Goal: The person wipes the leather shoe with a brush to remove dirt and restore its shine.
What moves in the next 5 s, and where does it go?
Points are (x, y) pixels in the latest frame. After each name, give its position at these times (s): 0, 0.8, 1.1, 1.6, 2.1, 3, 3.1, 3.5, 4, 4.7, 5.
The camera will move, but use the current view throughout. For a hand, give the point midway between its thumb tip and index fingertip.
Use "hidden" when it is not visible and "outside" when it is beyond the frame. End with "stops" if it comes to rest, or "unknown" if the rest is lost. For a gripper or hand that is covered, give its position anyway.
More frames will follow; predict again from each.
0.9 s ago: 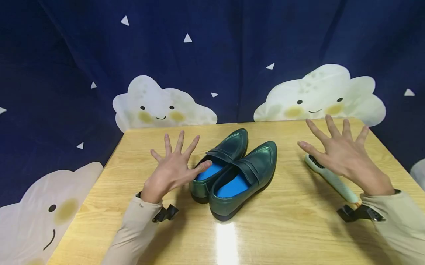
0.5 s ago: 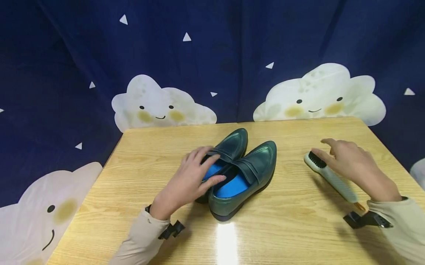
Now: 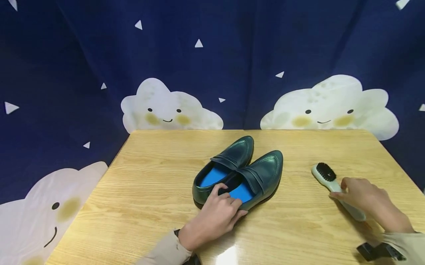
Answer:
dark green leather loafer: (252, 183) (280, 193) (277, 200) (283, 190) (285, 207) (280, 194) (280, 195) (282, 197) (288, 195) (295, 183) (295, 199)
pale green shoe brush with orange button: (337, 191) (331, 165) (297, 190) (276, 206) (278, 189) (274, 175) (275, 174) (277, 179) (289, 175) (292, 188) (301, 184)
left hand: (242, 212) (258, 183) (258, 183) (254, 188) (256, 179) (257, 187) (257, 187) (260, 190) (261, 191) (265, 192) (267, 191)
right hand: (337, 192) (336, 172) (300, 190) (282, 206) (282, 196) (276, 185) (280, 182) (280, 189) (293, 187) (299, 194) (306, 191)

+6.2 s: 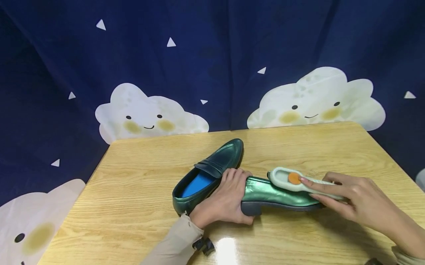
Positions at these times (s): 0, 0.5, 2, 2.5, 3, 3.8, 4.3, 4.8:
pale green shoe brush with orange button: (304, 183) (318, 178) (353, 183) (357, 191) (361, 198) hidden hidden (359, 202)
right hand: (311, 192) (323, 189) (358, 189) unknown

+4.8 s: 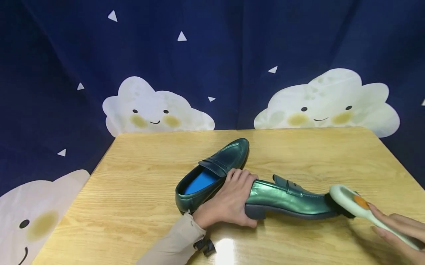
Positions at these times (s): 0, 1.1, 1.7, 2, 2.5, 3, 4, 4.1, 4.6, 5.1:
dark green leather loafer: (294, 200) (294, 201) (287, 193) (286, 201) (286, 205) stops
pale green shoe brush with orange button: (369, 211) (369, 207) (367, 202) (360, 199) (347, 201) (352, 202) (336, 216) (329, 223) (336, 209) (336, 189)
left hand: (260, 200) (260, 201) (261, 202) (258, 214) (273, 207) (273, 212) (273, 209) stops
right hand: (379, 212) (379, 217) (373, 212) (366, 206) (350, 212) (351, 213) (344, 224) (340, 229) (344, 217) (340, 195)

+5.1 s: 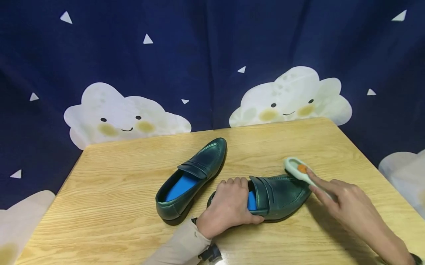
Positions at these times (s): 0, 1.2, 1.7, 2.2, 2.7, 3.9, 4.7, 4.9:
dark green leather loafer: (264, 197) (264, 200) (272, 194) (278, 188) (287, 190) (281, 196) stops
pale green shoe brush with orange button: (307, 176) (292, 179) (306, 178) (315, 174) (293, 216) (247, 217) (256, 217) (263, 200)
left hand: (254, 202) (249, 194) (239, 182) (248, 175) (250, 182) (236, 195) stops
right hand: (310, 181) (297, 180) (313, 182) (319, 182) (305, 218) (252, 212) (262, 219) (265, 215)

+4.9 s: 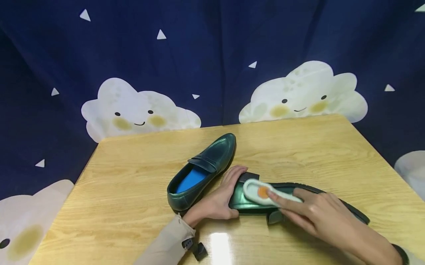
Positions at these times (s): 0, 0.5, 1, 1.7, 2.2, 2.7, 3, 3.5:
dark green leather loafer: (291, 191) (292, 196) (293, 194) (287, 199) (283, 202) (284, 201) (288, 200) (295, 194)
pale green shoe brush with orange button: (272, 195) (280, 209) (295, 211) (300, 224) (319, 210) (321, 210) (323, 203) (306, 214)
right hand: (274, 210) (288, 213) (302, 216) (310, 228) (322, 231) (322, 229) (322, 224) (315, 228)

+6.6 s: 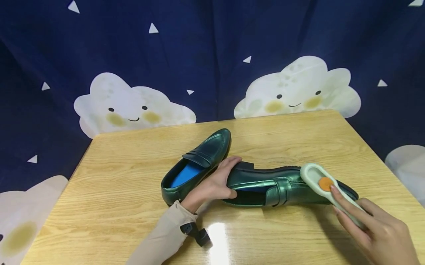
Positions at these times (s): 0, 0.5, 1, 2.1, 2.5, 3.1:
pale green shoe brush with orange button: (331, 190) (326, 191) (316, 195) (321, 198) (320, 190) (321, 200)

